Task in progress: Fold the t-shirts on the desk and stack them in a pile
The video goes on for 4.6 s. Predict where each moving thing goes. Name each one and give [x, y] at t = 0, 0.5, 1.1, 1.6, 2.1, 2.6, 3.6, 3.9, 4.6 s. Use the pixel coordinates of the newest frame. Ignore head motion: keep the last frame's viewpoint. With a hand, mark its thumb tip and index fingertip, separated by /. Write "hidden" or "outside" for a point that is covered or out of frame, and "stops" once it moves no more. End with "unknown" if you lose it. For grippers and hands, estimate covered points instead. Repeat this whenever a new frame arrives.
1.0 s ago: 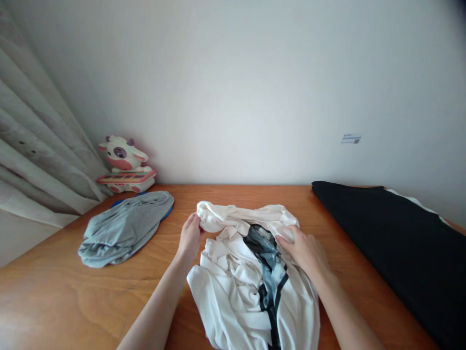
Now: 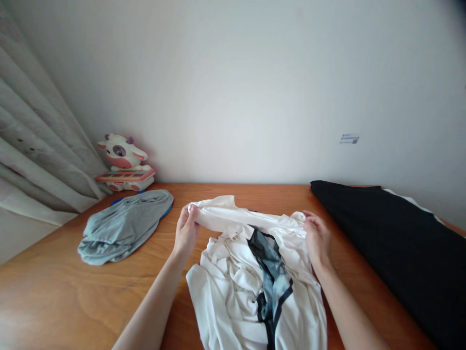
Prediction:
white t-shirt with dark print: [262, 274] [262, 281] [262, 283] [262, 280] [262, 281] [261, 279] [257, 259] [257, 259] [259, 265]
left hand: [197, 207]/[200, 209] [218, 225]/[212, 230] [228, 244]/[226, 235] [218, 224]/[211, 222] [218, 233]/[212, 232] [207, 214]/[208, 214] [205, 188]/[217, 187] [202, 201]/[223, 204] [201, 203]/[215, 209]
right hand: [306, 220]/[302, 223] [274, 237]/[276, 236] [286, 230]/[279, 223] [293, 221]/[292, 220] [293, 220]/[293, 216] [298, 216]/[295, 214] [296, 186]/[284, 185] [299, 191]/[288, 190] [289, 204]/[284, 202]

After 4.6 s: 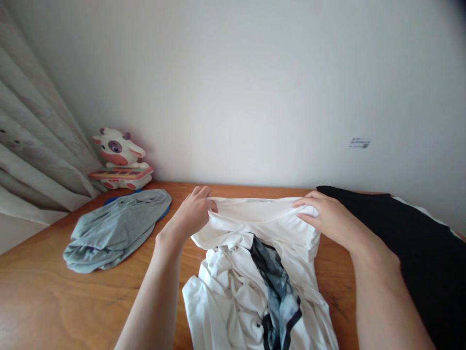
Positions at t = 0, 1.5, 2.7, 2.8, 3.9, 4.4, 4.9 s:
left hand: [201, 208]/[216, 214] [221, 198]/[213, 203] [214, 194]/[208, 202] [213, 195]/[206, 203] [212, 206]/[207, 207] [216, 194]/[214, 193] [246, 229]/[240, 217]
right hand: [299, 213]/[292, 210] [286, 214]/[300, 223] [307, 202]/[305, 202] [308, 204]/[304, 200] [303, 213]/[315, 224] [283, 213]/[283, 216] [264, 239]/[269, 229]

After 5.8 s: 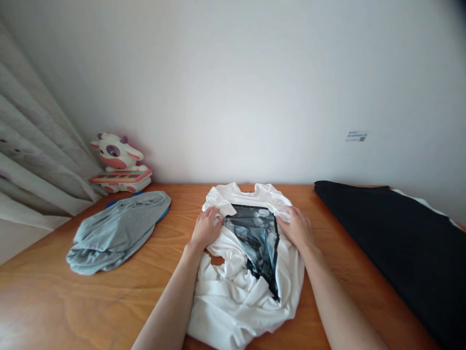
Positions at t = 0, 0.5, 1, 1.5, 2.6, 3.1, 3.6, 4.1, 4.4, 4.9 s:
white t-shirt with dark print: [253, 253] [250, 252] [244, 250] [247, 249] [253, 240] [251, 242] [256, 266] [256, 270] [258, 272] [258, 277]
left hand: [221, 219]/[221, 209] [241, 247]/[227, 240] [203, 238]/[202, 241] [220, 258]/[220, 251] [204, 236]/[201, 234] [222, 287]/[222, 261] [206, 256]/[201, 277] [208, 243]/[204, 255] [217, 251]/[218, 237] [212, 244]/[208, 236]
right hand: [279, 216]/[283, 208] [281, 223]/[285, 230] [289, 242]/[284, 235] [283, 246]/[286, 242] [320, 231]/[310, 224] [284, 277]/[280, 245] [299, 254]/[310, 278] [297, 243]/[305, 259] [294, 243]/[291, 239] [293, 244]/[299, 251]

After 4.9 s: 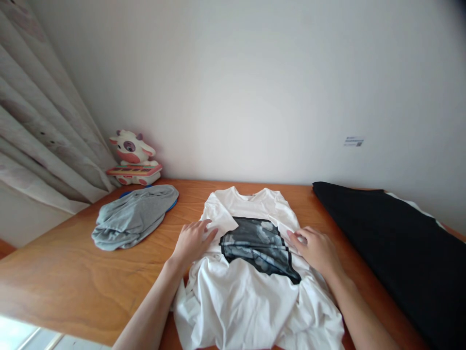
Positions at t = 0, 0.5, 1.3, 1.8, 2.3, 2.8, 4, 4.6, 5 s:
white t-shirt with dark print: [255, 261] [253, 262] [255, 255] [255, 255] [254, 253] [255, 253] [255, 247] stops
left hand: [215, 231]/[212, 225] [217, 234]/[216, 229] [223, 196]/[225, 187] [223, 207]/[226, 205] [223, 194]/[224, 193] [228, 198]/[228, 193] [236, 228]/[235, 217] [220, 216]/[222, 219] [167, 199]/[167, 197]
right hand: [288, 234]/[293, 241] [287, 234]/[288, 240] [274, 196]/[272, 191] [277, 207]/[274, 206] [275, 196]/[275, 197] [268, 197]/[265, 190] [281, 215]/[281, 219] [316, 221]/[316, 215] [317, 215]/[315, 210]

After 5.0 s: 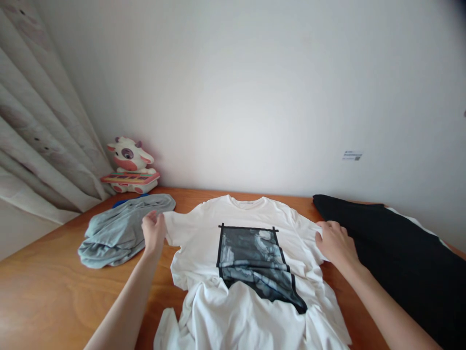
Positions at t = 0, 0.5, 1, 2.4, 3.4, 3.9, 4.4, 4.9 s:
white t-shirt with dark print: [254, 267] [254, 267] [253, 265] [251, 257] [249, 273] [249, 274] [251, 273] [250, 253]
left hand: [164, 211]/[164, 208] [202, 222]/[194, 214] [210, 217]/[204, 207] [194, 269]/[192, 261] [176, 236]/[170, 235] outside/[178, 348] unknown
right hand: [319, 231]/[317, 225] [292, 227]/[298, 224] [282, 217]/[284, 210] [340, 287]/[333, 284] [297, 309]/[295, 296] unknown

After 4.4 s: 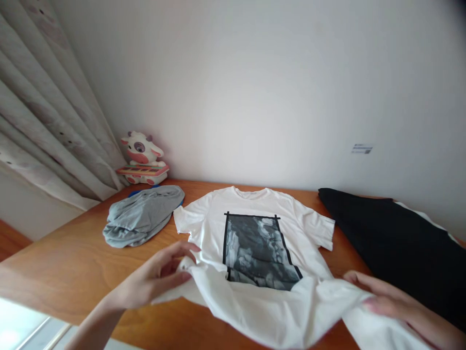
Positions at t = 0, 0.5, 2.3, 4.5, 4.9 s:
white t-shirt with dark print: [256, 257] [255, 239] [255, 257] [252, 248] [252, 248]
right hand: [358, 289]/[341, 282] [316, 267]/[319, 253] [311, 287]/[316, 293] [225, 209]/[227, 205] [229, 212]/[232, 207]

